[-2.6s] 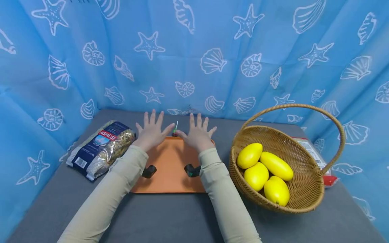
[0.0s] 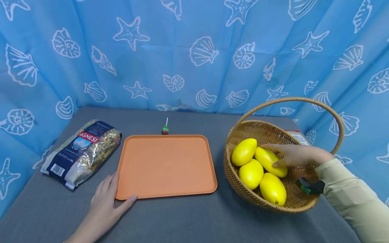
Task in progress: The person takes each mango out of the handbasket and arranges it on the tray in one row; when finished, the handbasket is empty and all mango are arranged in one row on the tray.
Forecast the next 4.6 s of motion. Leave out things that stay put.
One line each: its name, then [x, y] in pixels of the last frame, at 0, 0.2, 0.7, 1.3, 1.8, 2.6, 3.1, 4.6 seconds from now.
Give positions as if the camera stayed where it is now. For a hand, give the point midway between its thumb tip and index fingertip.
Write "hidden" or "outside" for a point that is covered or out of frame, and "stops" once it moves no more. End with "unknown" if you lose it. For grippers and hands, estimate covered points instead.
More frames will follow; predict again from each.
yellow mango: [271, 162] [272, 162] [277, 162] [276, 162] [251, 162] [160, 140] [143, 149] [133, 151]
right hand: [268, 155] [269, 155] [273, 155] [276, 155] [250, 156] [159, 138] [139, 144] [132, 147]

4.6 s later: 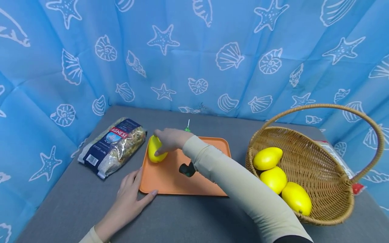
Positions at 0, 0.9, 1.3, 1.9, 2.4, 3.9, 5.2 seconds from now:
yellow mango: [268, 158] [268, 158] [268, 158] [268, 158] [268, 158] [271, 159] [276, 159]
right hand: [158, 144] [160, 142] [177, 150] [248, 179] [276, 152] [266, 155] [270, 155]

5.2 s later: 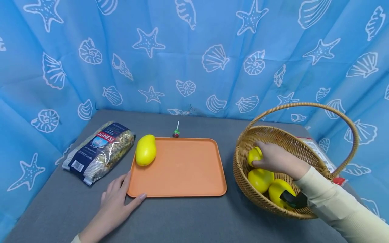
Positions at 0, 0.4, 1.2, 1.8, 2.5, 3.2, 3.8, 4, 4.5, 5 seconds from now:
yellow mango: [257, 157] [263, 154] [212, 146] [175, 146] [164, 149] stops
right hand: [257, 153] [264, 153] [213, 151] [175, 144] [166, 149] [172, 149] stops

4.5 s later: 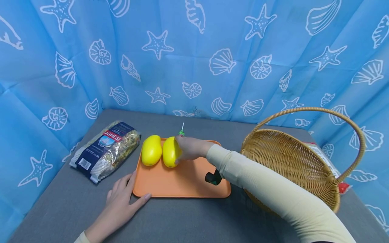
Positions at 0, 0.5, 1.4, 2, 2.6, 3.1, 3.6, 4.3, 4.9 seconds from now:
yellow mango: [269, 188] [269, 188] [269, 188] [268, 183] [265, 178] [264, 173] [264, 172] [264, 171] [265, 165]
right hand: [178, 153] [180, 151] [249, 162] [268, 176] [261, 173] [263, 170] [263, 169] [262, 169] [264, 161]

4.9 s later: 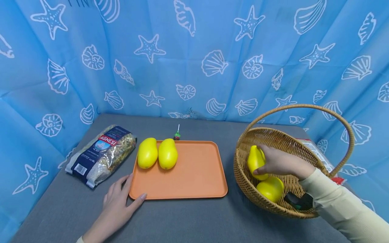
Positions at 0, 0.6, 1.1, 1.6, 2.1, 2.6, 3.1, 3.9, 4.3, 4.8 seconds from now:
yellow mango: [258, 163] [264, 157] [271, 158] [249, 158] [212, 151] [193, 151] [191, 152] stops
right hand: [259, 159] [265, 154] [270, 156] [248, 157] [213, 149] [193, 149] [190, 151] stops

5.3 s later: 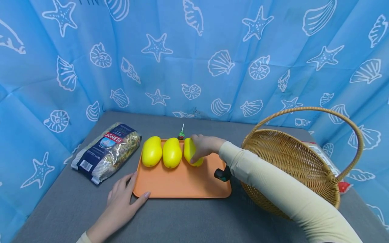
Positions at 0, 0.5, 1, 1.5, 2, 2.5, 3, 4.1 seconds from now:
yellow mango: [275, 193] [275, 193] [275, 193] [275, 193] [276, 192] [273, 189] [278, 189] [278, 186]
right hand: [193, 150] [197, 146] [223, 158] [260, 167] [271, 182] [270, 181] [276, 184] [276, 181]

